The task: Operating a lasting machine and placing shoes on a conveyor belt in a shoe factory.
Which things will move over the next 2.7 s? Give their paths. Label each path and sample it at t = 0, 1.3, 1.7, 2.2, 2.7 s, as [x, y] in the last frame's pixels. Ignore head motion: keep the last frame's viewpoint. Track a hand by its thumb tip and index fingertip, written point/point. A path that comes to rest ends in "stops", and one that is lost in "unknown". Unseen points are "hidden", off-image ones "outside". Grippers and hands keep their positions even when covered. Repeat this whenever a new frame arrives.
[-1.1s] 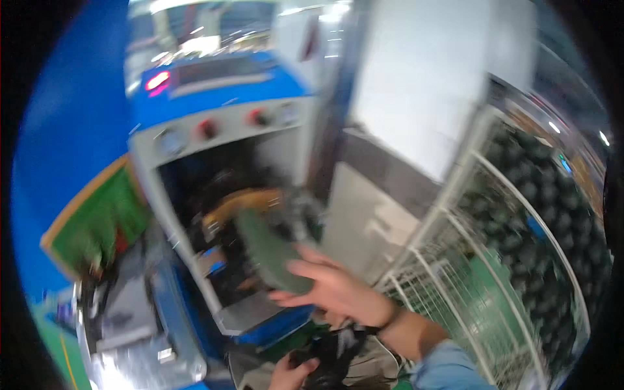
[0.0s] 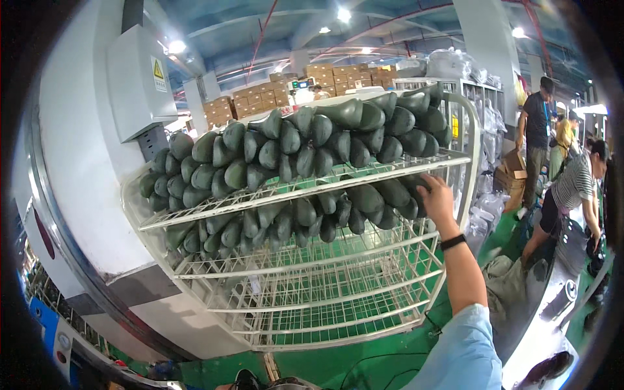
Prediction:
right hand: [423, 190]/[426, 175] outside/[244, 385] outside outside outside/[123, 383]

